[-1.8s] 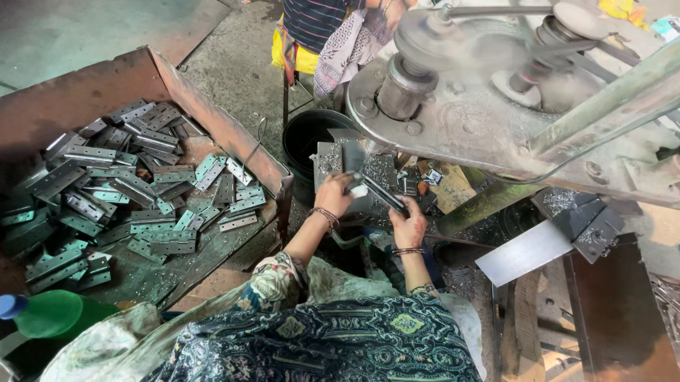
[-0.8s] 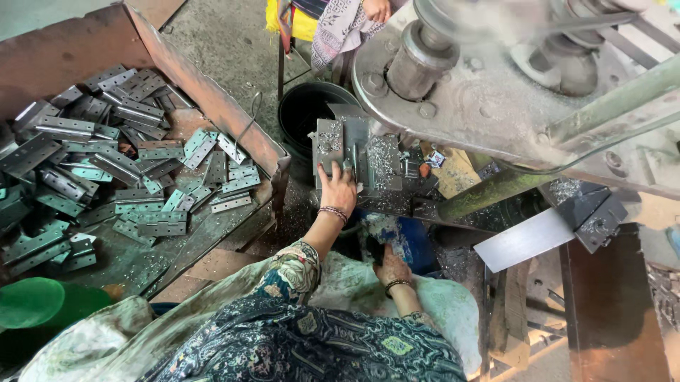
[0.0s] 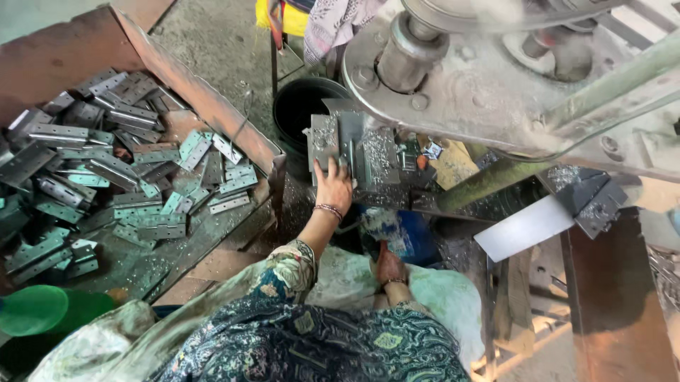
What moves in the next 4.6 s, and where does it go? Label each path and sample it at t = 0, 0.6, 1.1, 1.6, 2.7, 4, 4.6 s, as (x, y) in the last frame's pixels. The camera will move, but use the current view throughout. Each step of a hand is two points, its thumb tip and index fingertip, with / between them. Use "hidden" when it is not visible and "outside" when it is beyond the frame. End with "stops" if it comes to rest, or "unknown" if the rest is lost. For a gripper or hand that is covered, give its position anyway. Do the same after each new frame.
steel hinge with holes: (352, 161) (352, 151) (353, 152) (351, 151) (353, 151) (354, 140) (352, 140)
metal lever with black grip: (373, 248) (376, 246) (378, 243) (381, 233) (378, 242) (382, 239) (382, 233)
left hand: (349, 186)/(347, 177) (352, 168)/(348, 161) (351, 179)/(349, 168) (357, 189)/(349, 180) (359, 187)/(350, 181) (357, 174)/(348, 168) (360, 176)/(351, 172)
right hand: (371, 257)/(382, 238) (377, 258)/(388, 235) (376, 256)/(389, 235) (381, 248)/(393, 229) (379, 254)/(390, 235) (381, 255)/(392, 234) (385, 251)/(394, 230)

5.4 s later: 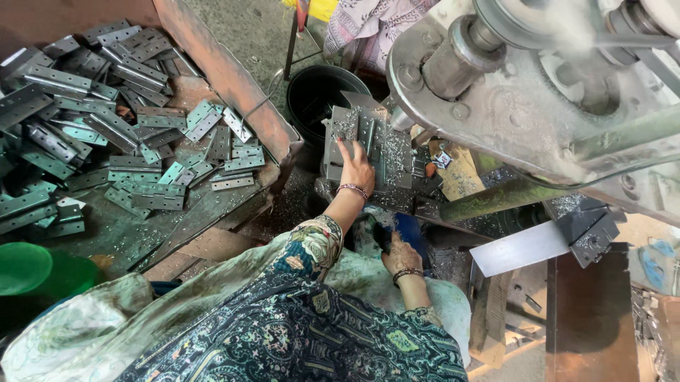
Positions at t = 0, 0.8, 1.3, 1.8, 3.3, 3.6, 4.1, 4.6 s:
steel hinge with holes: (370, 137) (369, 129) (369, 122) stops
steel hinge with holes: (158, 196) (158, 196) (158, 196) (151, 195) (368, 170) (366, 160) (367, 153) (365, 148)
metal lever with black grip: (382, 237) (382, 236) (376, 244) (391, 230) (376, 237) (376, 239) (368, 246) (377, 237)
left hand: (368, 175)/(359, 167) (371, 164)/(364, 154) (352, 168)/(354, 149) (199, 182)/(169, 171) (364, 197)/(373, 179) (364, 189)/(374, 171) (370, 180)/(374, 166) (364, 168)/(360, 160)
right hand: (384, 255)/(397, 234) (381, 257)/(394, 234) (368, 256)/(384, 232) (392, 248)/(401, 225) (372, 249)/(385, 230) (376, 254)/(387, 233) (367, 255)/(379, 238) (377, 254)/(389, 237)

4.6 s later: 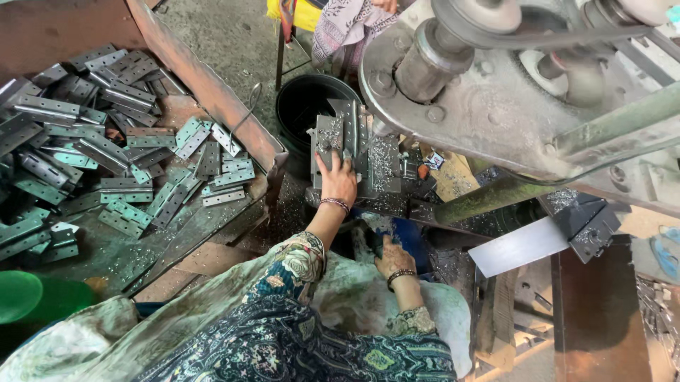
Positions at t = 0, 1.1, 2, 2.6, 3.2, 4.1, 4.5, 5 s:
steel hinge with holes: (353, 155) (354, 144) (354, 147) (357, 166) (354, 171) (353, 160) (353, 154) (355, 144)
metal lever with black grip: (375, 244) (372, 249) (375, 241) (378, 227) (376, 235) (374, 248) (367, 251) (369, 252)
left hand: (355, 175)/(351, 167) (354, 172)/(350, 157) (351, 175)/(350, 163) (354, 195)/(357, 180) (343, 181)/(344, 157) (354, 180)/(350, 170) (351, 176)/(349, 168) (355, 160)/(352, 148)
right hand: (376, 261)/(387, 243) (372, 264)/(384, 241) (375, 257)/(386, 241) (373, 232)/(386, 215) (368, 194)/(359, 178) (371, 262)/(385, 240) (361, 266)/(376, 249) (368, 266)/(383, 246)

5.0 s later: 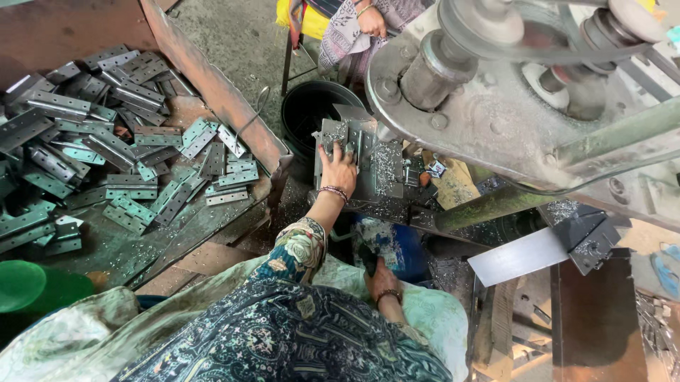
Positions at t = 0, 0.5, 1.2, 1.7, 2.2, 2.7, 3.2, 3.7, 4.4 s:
steel hinge with holes: (358, 150) (357, 141) (359, 140) stops
steel hinge with holes: (182, 189) (182, 189) (182, 189) (182, 189) (179, 188) (177, 191) (192, 175) (356, 175) (359, 170)
metal lever with black grip: (369, 258) (377, 251) (377, 252) (371, 257) (392, 246) (395, 249) (387, 249) (375, 244) (377, 253)
left hand: (358, 165)/(355, 154) (357, 168)/(355, 156) (356, 176)/(352, 171) (346, 186)/(348, 167) (206, 196)/(190, 184) (182, 199)/(168, 187) (200, 179)/(183, 170) (362, 201)/(358, 175) (355, 189)/(350, 184)
right hand: (367, 272)/(383, 252) (374, 267)/(389, 246) (375, 267)/(387, 252) (367, 270)/(384, 248) (393, 264)/(403, 238) (397, 267)/(407, 240) (387, 267)/(397, 243) (378, 264)/(390, 243) (375, 270)/(389, 248)

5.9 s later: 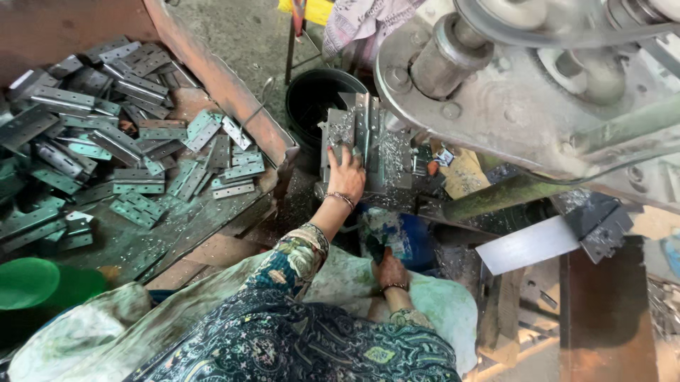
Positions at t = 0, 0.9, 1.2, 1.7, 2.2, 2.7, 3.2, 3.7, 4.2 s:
steel hinge with holes: (364, 149) (366, 134) (366, 129) (364, 134) (363, 179) (395, 176) (365, 170) (363, 156) (365, 146)
metal lever with black grip: (375, 249) (383, 244) (377, 251) (384, 240) (380, 240) (387, 244) (377, 216) (375, 246) (376, 246)
left hand: (359, 176)/(356, 167) (364, 155)/(361, 146) (365, 148)/(363, 138) (363, 154)/(362, 147) (356, 202)/(358, 188) (367, 168)/(376, 156) (361, 189)/(357, 178) (365, 180)/(358, 171) (362, 169)/(361, 156)
right hand: (372, 264)/(386, 252) (383, 259)/(396, 243) (377, 260)/(391, 245) (382, 258)/(396, 244) (377, 251)/(392, 238) (403, 180)/(411, 172) (373, 207)/(375, 186) (371, 256)/(383, 239) (373, 257)/(388, 238)

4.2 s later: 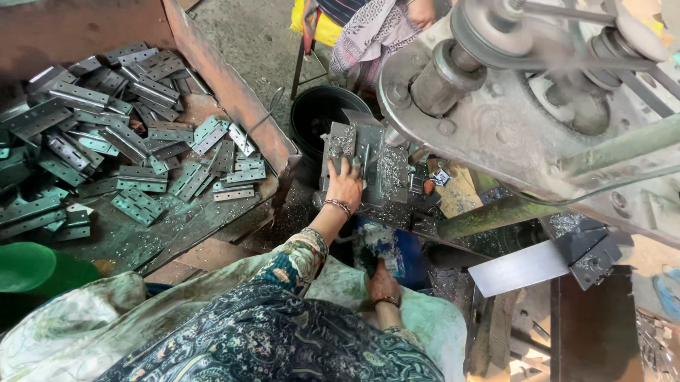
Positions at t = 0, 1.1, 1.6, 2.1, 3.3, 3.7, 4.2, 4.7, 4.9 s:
steel hinge with holes: (364, 161) (369, 145) stops
steel hinge with holes: (234, 192) (234, 192) (234, 192) (236, 194) (228, 201) (216, 195) (211, 171) (309, 171) (341, 190)
metal lever with black grip: (370, 261) (379, 255) (382, 258) (396, 254) (395, 253) (393, 252) (382, 250) stops
left hand: (361, 184)/(360, 171) (365, 174)/(363, 164) (325, 165)/(326, 146) (243, 200)/(238, 180) (227, 199)/(216, 191) (223, 205)/(202, 189) (215, 173)/(197, 160) (306, 166)/(298, 140) (337, 180)/(332, 156)
right hand: (367, 271)/(382, 254) (373, 271)/(390, 250) (377, 274)/(391, 250) (394, 270)/(406, 247) (394, 269)/(405, 247) (392, 270)/(404, 249) (379, 263)/(393, 245) (378, 257)/(390, 232) (380, 262)/(391, 234)

